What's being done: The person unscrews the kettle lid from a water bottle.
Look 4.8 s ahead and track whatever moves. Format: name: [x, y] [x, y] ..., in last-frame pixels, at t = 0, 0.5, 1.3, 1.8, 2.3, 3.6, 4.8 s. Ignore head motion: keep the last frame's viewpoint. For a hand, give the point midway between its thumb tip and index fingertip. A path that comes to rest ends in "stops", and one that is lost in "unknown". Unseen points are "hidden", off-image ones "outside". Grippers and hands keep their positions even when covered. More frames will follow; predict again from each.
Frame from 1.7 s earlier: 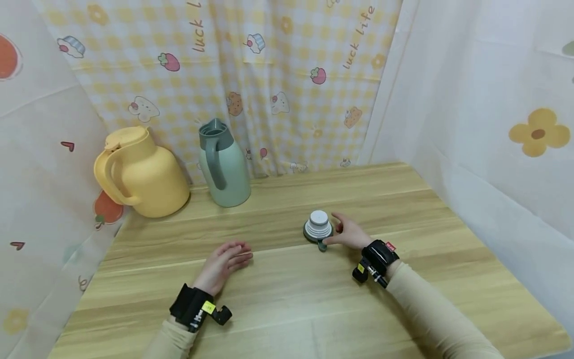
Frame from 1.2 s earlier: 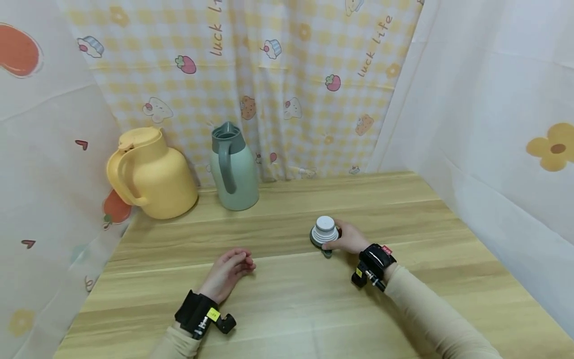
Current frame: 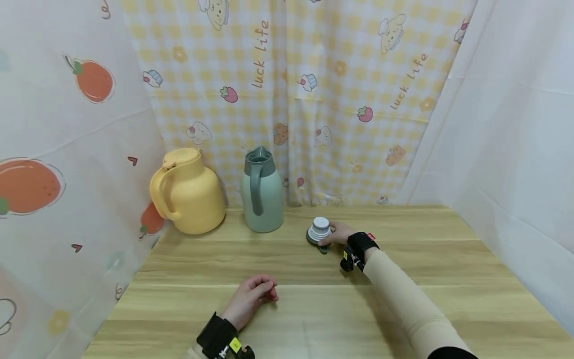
white and green kettle lid: [320, 231] [312, 222] [308, 214] stops
left hand: [272, 286] [271, 288] [272, 288] [272, 290] [269, 280] [164, 184] [170, 194]
right hand: [318, 233] [311, 223] [308, 216] [325, 242] [368, 297] [368, 307] [362, 306]

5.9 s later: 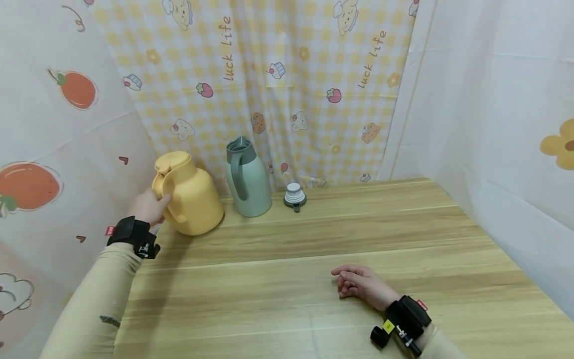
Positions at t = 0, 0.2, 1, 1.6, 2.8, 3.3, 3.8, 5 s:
yellow kettle: [190, 196] [192, 199] [204, 213] [216, 224] [262, 241] [288, 238] [301, 237] [297, 237]
yellow kettle lid: [172, 161] [176, 163] [188, 174] [202, 183] [253, 194] [282, 191] [297, 192] [291, 191]
left hand: [160, 199] [162, 202] [169, 220] [182, 234] [230, 251] [258, 247] [273, 246] [277, 247]
right hand: [334, 277] [333, 277] [334, 277] [334, 275] [335, 278] [334, 277] [338, 264] [288, 204]

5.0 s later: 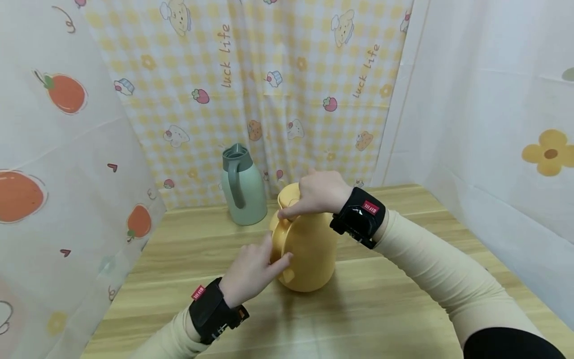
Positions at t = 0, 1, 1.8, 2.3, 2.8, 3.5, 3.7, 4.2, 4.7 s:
left hand: [282, 253] [273, 250] stops
right hand: [293, 210] [298, 201] [300, 203] [300, 202] [296, 195] [295, 200] [299, 203] [300, 207] [293, 203]

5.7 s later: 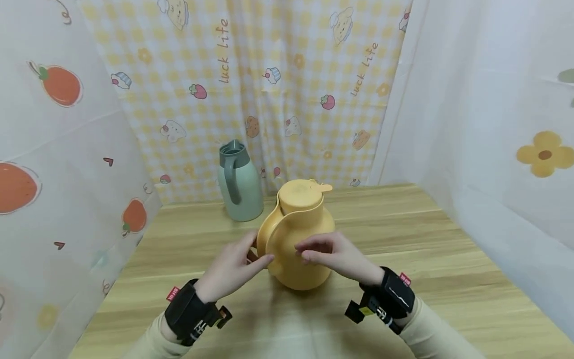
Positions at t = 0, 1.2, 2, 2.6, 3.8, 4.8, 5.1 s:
left hand: [269, 250] [267, 212] [289, 193] [287, 194] stops
right hand: [297, 251] [281, 254] [297, 251] [303, 256] stops

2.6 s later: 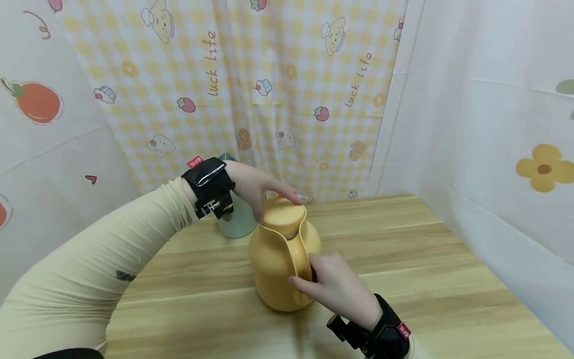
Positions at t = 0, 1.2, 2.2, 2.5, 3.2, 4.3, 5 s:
left hand: [277, 213] [279, 214] [281, 216] [279, 217] [281, 217] [291, 210] [292, 211]

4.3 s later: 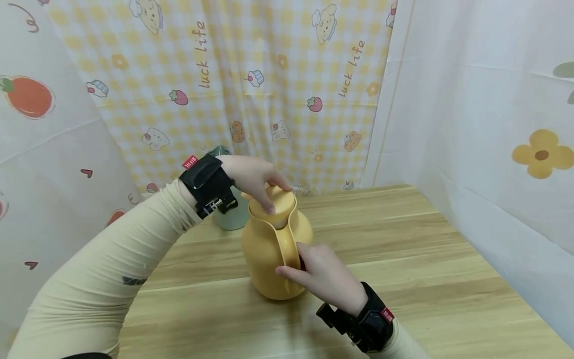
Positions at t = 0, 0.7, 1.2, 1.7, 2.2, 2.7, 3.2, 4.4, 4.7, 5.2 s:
yellow kettle: [277, 249] [277, 251] [278, 251] [279, 250] [281, 251] [281, 252] [280, 250] [267, 253] [265, 251] [266, 245]
left hand: [279, 201] [281, 202] [277, 205] [281, 203] [285, 199] [285, 199] [279, 191] [285, 257] [285, 259] [279, 251]
right hand: [280, 271] [281, 272] [281, 272] [282, 271] [283, 271] [283, 273] [282, 271] [270, 283] [286, 224] [256, 192]

